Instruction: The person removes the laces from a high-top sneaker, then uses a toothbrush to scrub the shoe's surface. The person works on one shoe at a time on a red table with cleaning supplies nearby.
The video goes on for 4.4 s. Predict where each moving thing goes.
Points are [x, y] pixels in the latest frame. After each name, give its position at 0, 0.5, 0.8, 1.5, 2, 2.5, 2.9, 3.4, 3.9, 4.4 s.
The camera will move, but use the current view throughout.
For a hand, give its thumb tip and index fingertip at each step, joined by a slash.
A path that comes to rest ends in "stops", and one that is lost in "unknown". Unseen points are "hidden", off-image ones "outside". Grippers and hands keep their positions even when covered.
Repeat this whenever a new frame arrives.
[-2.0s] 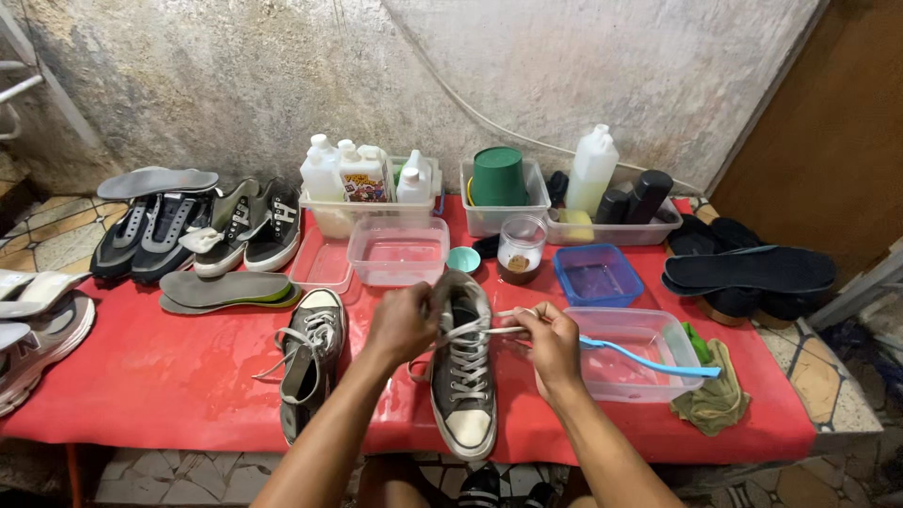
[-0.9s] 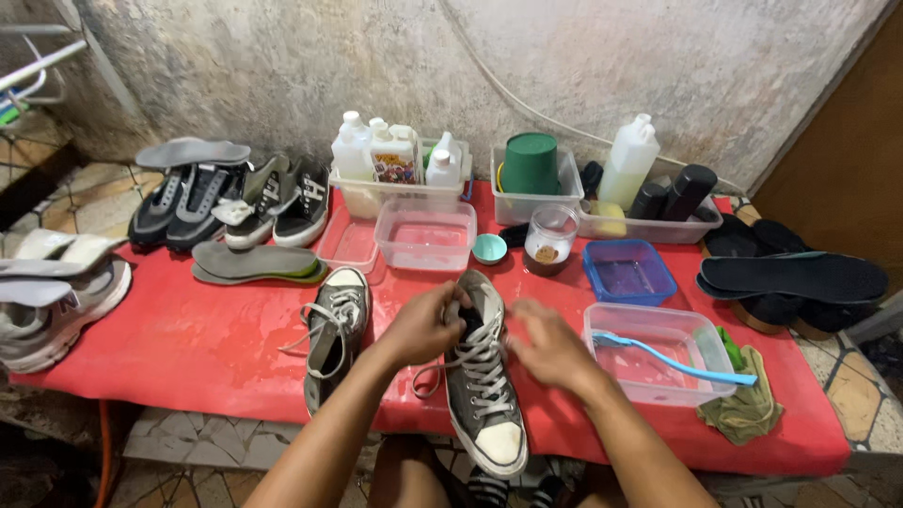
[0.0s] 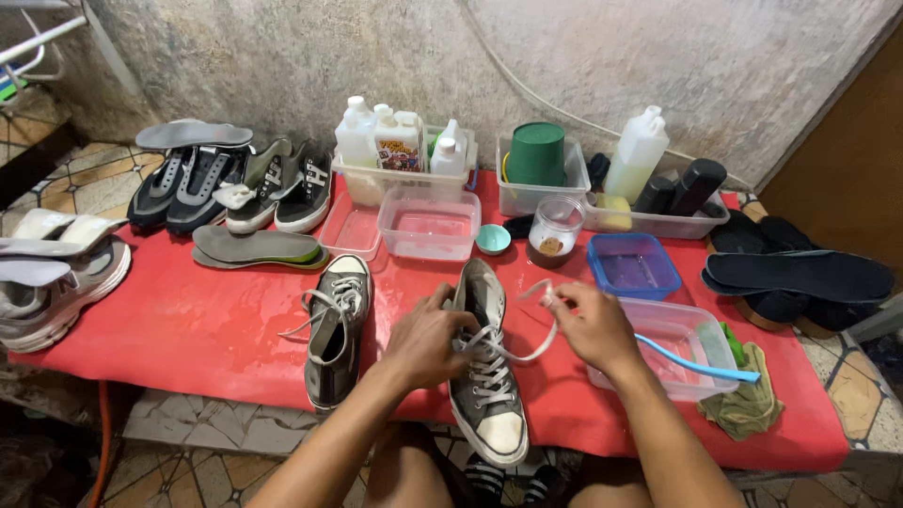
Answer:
off-white shoelace: [490, 353] [493, 364] [501, 344] [522, 393] [501, 376] [492, 364] [488, 362] [486, 363] [484, 344] [486, 343]
left hand: [478, 353]/[472, 335] [515, 328]/[511, 333] [483, 336]/[487, 329] [491, 404]/[516, 351] [477, 400]/[493, 394] [468, 332]/[463, 343] [468, 335]/[465, 342] [466, 350]/[469, 334] [435, 323]/[436, 320] [447, 325]/[438, 327]
right hand: [549, 300]/[545, 301] [505, 332]/[498, 333] [674, 314]/[666, 359] [574, 402]/[541, 410] [511, 334]/[501, 329] [493, 334]/[492, 331] [489, 336]/[492, 336] [486, 336]/[488, 336] [522, 325]/[524, 332] [517, 312]/[522, 320]

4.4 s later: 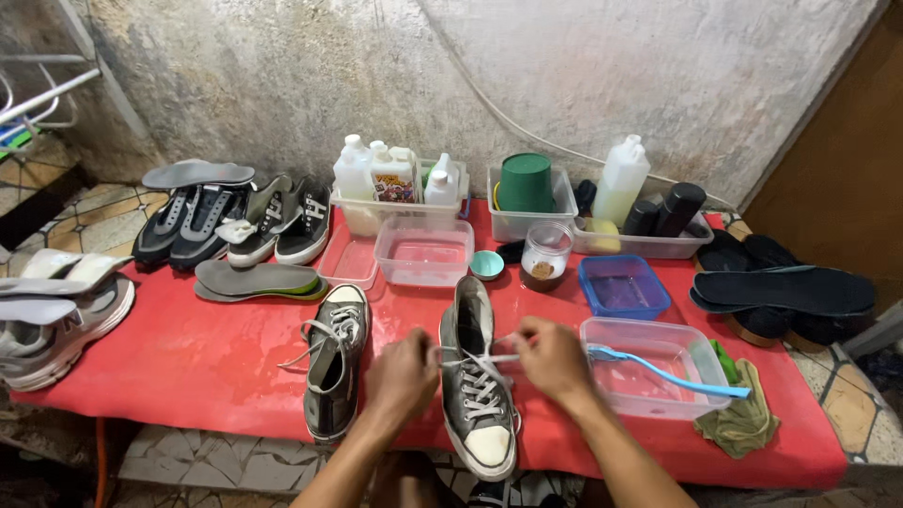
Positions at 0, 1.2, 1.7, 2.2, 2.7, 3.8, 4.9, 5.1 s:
off-white shoelace: [478, 370] [474, 374] [476, 371] [477, 378] [478, 380] [478, 388] [473, 377] [470, 367]
left hand: [441, 354]/[433, 356] [446, 361]/[448, 333] [368, 341]/[365, 328] [434, 361]/[431, 347] [469, 357]/[468, 340] [465, 375]/[455, 370] [468, 368]/[460, 366] [440, 356]/[446, 348]
right hand: [508, 338]/[514, 345] [512, 350]/[501, 327] [589, 304]/[587, 313] [526, 337]/[526, 336] [496, 381]/[486, 372] [484, 384]/[487, 378] [484, 375]/[484, 371] [494, 368]/[494, 366]

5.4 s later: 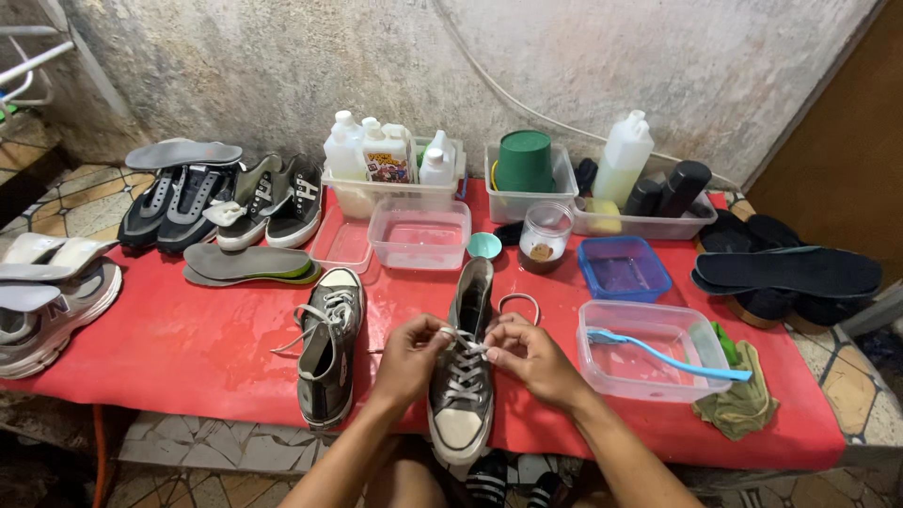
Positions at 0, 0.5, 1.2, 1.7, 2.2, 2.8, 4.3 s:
left hand: [450, 337]/[456, 331] [388, 340]/[399, 309] [356, 340]/[379, 324] [443, 354]/[446, 333] [401, 305]/[408, 315] [388, 280]/[398, 294] [463, 360]/[460, 356]
right hand: [487, 353]/[485, 351] [517, 356]/[517, 346] [526, 345]/[537, 320] [485, 344]/[495, 345] [583, 292]/[580, 293] [552, 279]/[542, 286] [498, 346]/[476, 332]

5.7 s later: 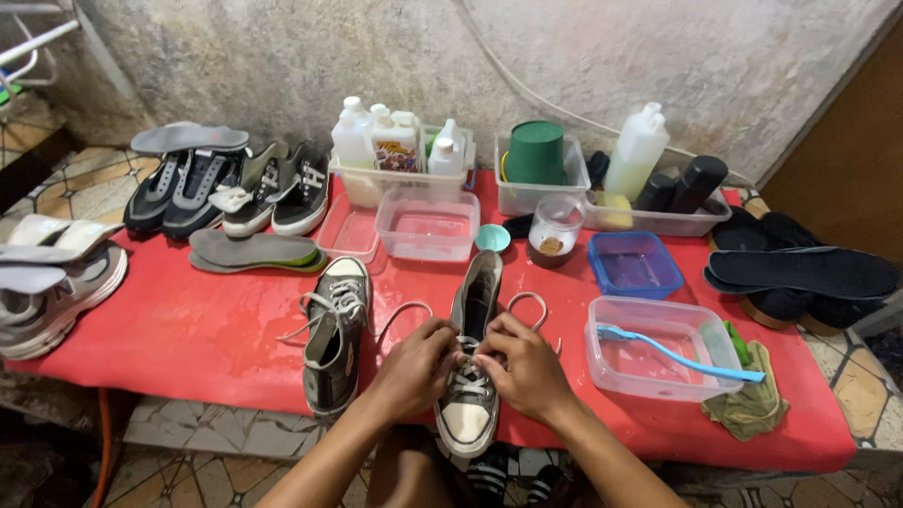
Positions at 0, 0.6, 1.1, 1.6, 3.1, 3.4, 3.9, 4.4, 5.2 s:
gray high-top sneaker with white toe cap: [470, 357] [472, 360] [470, 344] [476, 327] [462, 352] [462, 352] [462, 352] [462, 352] [467, 346]
off-white shoelace: [470, 367] [472, 361] [473, 342] [479, 321] [461, 354] [462, 356] [465, 370] [492, 341] [516, 322]
left hand: [462, 354]/[455, 351] [476, 380]/[456, 345] [390, 335]/[385, 319] [330, 323]/[321, 317] [325, 315]/[322, 300] [395, 318]/[390, 241] [458, 326]/[460, 332] [447, 350]/[458, 345] [461, 367]/[460, 359]
right hand: [475, 357]/[480, 360] [466, 387]/[499, 378] [556, 336]/[574, 336] [600, 316]/[611, 323] [584, 303]/[668, 232] [562, 308]/[607, 230] [499, 383]/[497, 281] [566, 293]/[543, 285] [540, 298]/[528, 272]

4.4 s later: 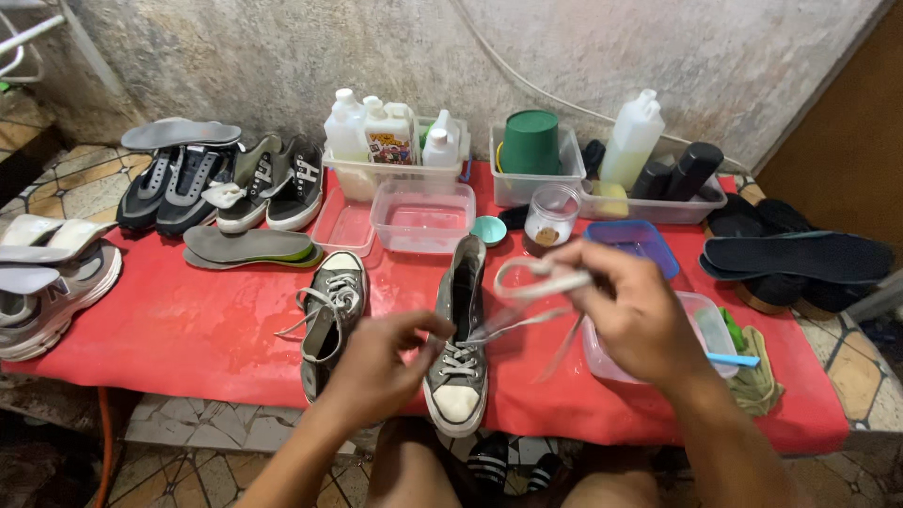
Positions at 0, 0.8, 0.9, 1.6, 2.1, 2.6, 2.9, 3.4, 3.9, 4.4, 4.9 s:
off-white shoelace: [487, 332] [512, 313] [511, 319] [498, 323] [487, 337] [469, 352] [466, 357] [466, 356] [467, 356] [478, 351] [480, 366]
left hand: [442, 342]/[454, 337] [458, 359]/[457, 351] [458, 353]/[459, 348] [456, 349]/[456, 348] [460, 363]/[457, 345] [459, 348]/[455, 352] [448, 355]/[439, 346] [442, 358]/[437, 367] [468, 358]/[446, 338] [472, 347]/[449, 329] [462, 337]/[443, 338]
right hand: [560, 282]/[537, 275] [535, 289]/[523, 262] [551, 304]/[534, 282] [472, 362]/[468, 341] [482, 356]/[490, 353] [481, 354]/[482, 352] [479, 365]/[490, 354] [478, 374]/[492, 359] [476, 369]/[492, 360] [486, 378]/[503, 374] [491, 381]/[495, 373]

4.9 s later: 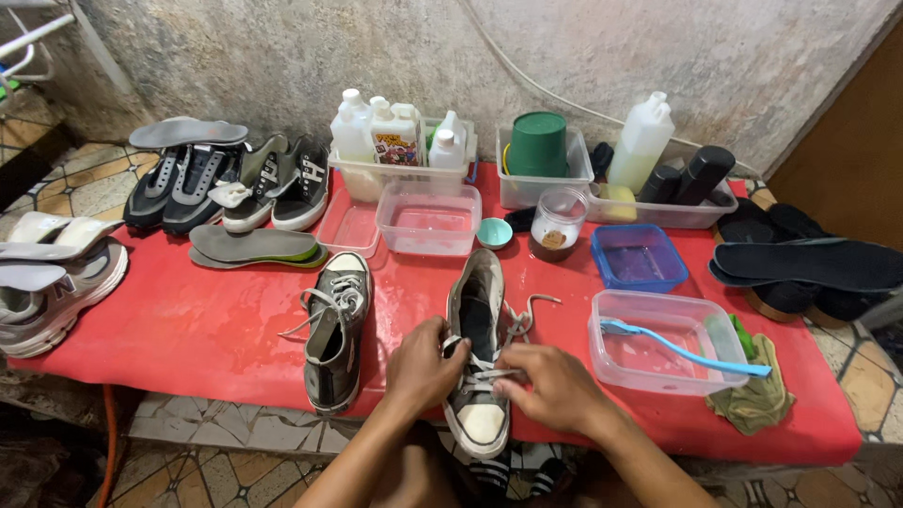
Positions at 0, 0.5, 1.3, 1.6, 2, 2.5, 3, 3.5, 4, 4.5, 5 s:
gray high-top sneaker with white toe cap: [477, 356] [479, 356] [461, 348] [460, 348] [461, 348] [482, 348] stops
off-white shoelace: [485, 371] [497, 365] [502, 373] [504, 377] [499, 373] [508, 369] [508, 376] [512, 371] [534, 397] [516, 391] [494, 372]
left hand: [467, 341]/[448, 342] [458, 334]/[456, 335] [438, 330]/[432, 339] [438, 328]/[432, 339] [440, 327]/[434, 339] [465, 325]/[453, 342] [465, 412]/[443, 421] [477, 397]/[470, 369] [479, 404]/[477, 378] [496, 420]/[489, 427] [462, 370]/[458, 374]
right hand: [497, 386]/[501, 378] [527, 428]/[526, 411] [592, 450]/[589, 445] [602, 455]/[598, 447] [596, 428]/[590, 427] [536, 416]/[544, 415] [561, 411]/[574, 408] [553, 395]/[554, 405] [834, 361]/[799, 363] [551, 417]/[552, 429] [498, 421]/[485, 397]

